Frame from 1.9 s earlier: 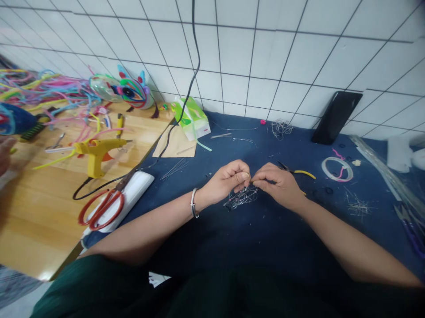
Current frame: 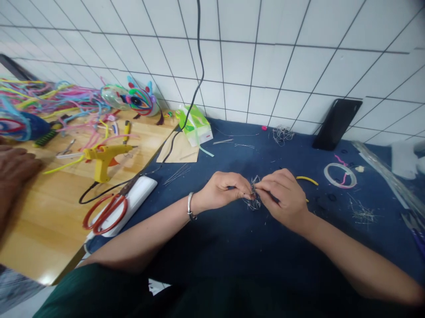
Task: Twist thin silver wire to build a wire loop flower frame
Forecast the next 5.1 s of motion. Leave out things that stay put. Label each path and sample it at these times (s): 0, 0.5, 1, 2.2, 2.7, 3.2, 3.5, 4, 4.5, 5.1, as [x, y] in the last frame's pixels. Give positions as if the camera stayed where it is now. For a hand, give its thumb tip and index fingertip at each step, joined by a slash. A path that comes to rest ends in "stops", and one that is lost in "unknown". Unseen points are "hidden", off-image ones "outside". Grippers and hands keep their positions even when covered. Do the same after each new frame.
silver wire loop flower frame: [254, 196] [255, 207] [255, 212] [247, 210] [252, 206] [250, 208] [256, 209] [256, 204] [256, 209] [251, 195]
left hand: [251, 197]/[249, 198] [249, 201]/[249, 203] [252, 206]/[251, 210] [251, 197]/[243, 194] [253, 192]/[245, 193] [253, 189]/[245, 189] [250, 191]/[244, 191] [251, 194]/[247, 195] [254, 197]/[250, 199] [249, 186]/[243, 185]
right hand: [259, 190]/[255, 190] [256, 200]/[252, 199] [258, 200]/[259, 206] [259, 199]/[254, 188] [263, 196]/[260, 188] [262, 197]/[260, 189] [262, 190]/[256, 188] [260, 195]/[254, 197] [262, 197]/[260, 205] [269, 195]/[265, 200]

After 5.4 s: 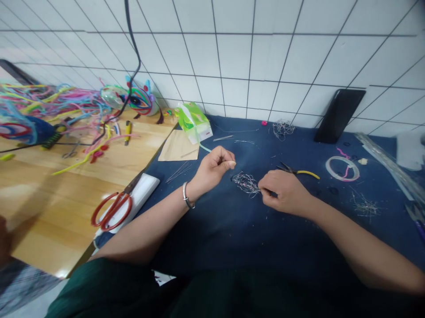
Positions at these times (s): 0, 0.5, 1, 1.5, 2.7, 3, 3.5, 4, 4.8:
silver wire loop flower frame: [245, 183] [244, 181] [246, 181] [252, 179] [255, 165] [264, 164] [260, 165] [256, 169] [256, 163]
left hand: [236, 163]/[231, 164] [227, 155]/[223, 156] [233, 160]/[227, 161] [249, 181]/[248, 172] [247, 170]/[250, 158] [255, 168]/[255, 153] [257, 172]/[261, 157] [251, 170]/[255, 159] [246, 160]/[248, 160]
right hand: [267, 190]/[267, 196] [265, 189]/[267, 196] [264, 186]/[263, 192] [265, 177]/[262, 179] [269, 170]/[266, 163] [273, 169]/[270, 162] [267, 170]/[267, 162] [262, 175]/[263, 164] [271, 166]/[272, 156]

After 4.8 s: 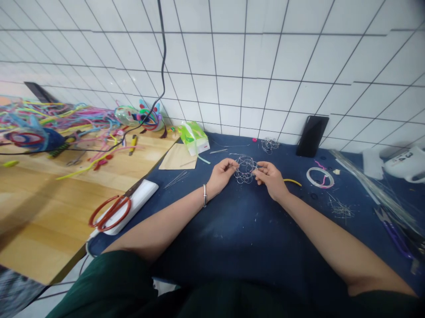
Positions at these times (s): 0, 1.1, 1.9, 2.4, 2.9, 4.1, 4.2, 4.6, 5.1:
left hand: [236, 167]/[238, 167] [246, 175]/[246, 176] [238, 175]/[239, 168] [239, 174]/[243, 172] [236, 172]/[241, 168] [238, 168]/[238, 163] [237, 167]/[238, 163] [240, 170]/[238, 167] [243, 174]/[241, 168]
right hand: [257, 171]/[258, 164] [249, 182]/[248, 175] [257, 171]/[256, 175] [258, 169]/[257, 173] [259, 168]/[259, 172] [253, 176]/[257, 167] [254, 175]/[257, 168] [248, 180]/[249, 174] [253, 176]/[254, 177]

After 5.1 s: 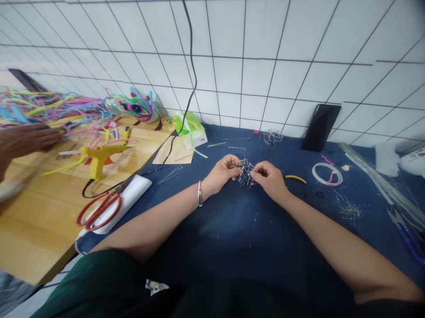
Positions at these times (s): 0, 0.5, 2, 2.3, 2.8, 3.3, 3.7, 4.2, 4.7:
silver wire loop flower frame: [246, 172] [246, 164] [249, 98] [245, 99] [239, 99] [238, 98] [237, 96] [241, 100] [240, 97]
left hand: [243, 171]/[240, 164] [235, 162]/[237, 154] [241, 95]/[241, 92] [229, 96]/[230, 94] [224, 96]/[225, 94] [225, 92]/[224, 91] [231, 92]/[229, 93] [233, 99]/[232, 98] [222, 93]/[222, 91]
right hand: [253, 172]/[255, 174] [257, 161]/[258, 162] [257, 84]/[263, 66] [259, 89]/[258, 74] [256, 97]/[255, 89] [253, 94]/[250, 81] [244, 102]/[245, 84] [250, 100]/[252, 95] [258, 93]/[257, 86]

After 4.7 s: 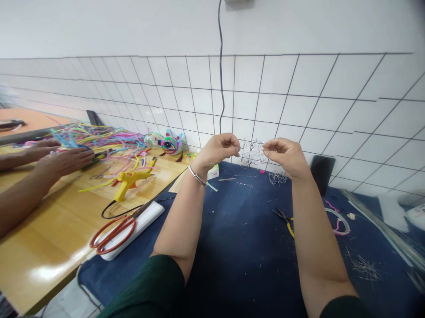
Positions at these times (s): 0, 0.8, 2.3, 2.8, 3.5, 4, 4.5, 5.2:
silver wire loop flower frame: [252, 153] [254, 155] [251, 158] [242, 160] [254, 153] [238, 160] [251, 154] [254, 155]
left hand: [240, 150]/[240, 148] [250, 152]/[248, 150] [227, 160]/[227, 155] [234, 169]/[236, 152] [228, 161]/[229, 148] [237, 161]/[238, 153] [233, 149]/[236, 151] [246, 154]/[243, 152]
right hand: [265, 152]/[265, 147] [259, 149]/[258, 147] [262, 154]/[260, 150] [251, 155]/[251, 151] [264, 150]/[266, 145] [237, 159]/[241, 152] [256, 147]/[261, 144] [262, 151]/[262, 148]

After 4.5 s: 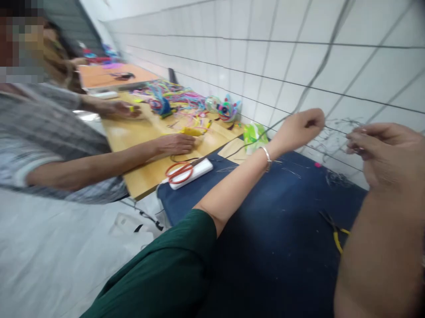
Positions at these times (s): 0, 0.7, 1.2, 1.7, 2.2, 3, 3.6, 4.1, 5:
silver wire loop flower frame: [337, 141] [337, 145] [328, 144] [332, 150] [341, 180] [312, 216] [310, 216] [305, 217] [317, 221]
left hand: [312, 129]/[317, 133] [323, 140]/[322, 137] [312, 136]/[312, 131] [329, 148]/[326, 144] [330, 170]/[330, 167] [302, 212]/[302, 211] [301, 206]/[300, 205] [302, 212]/[300, 211] [305, 221]/[312, 213]
right hand: [353, 134]/[362, 131] [354, 142]/[355, 138] [350, 146]/[349, 141] [338, 145]/[339, 143] [359, 182]/[357, 178] [324, 227]/[322, 225] [329, 225]/[330, 214] [309, 231]/[314, 213] [319, 230]/[317, 231]

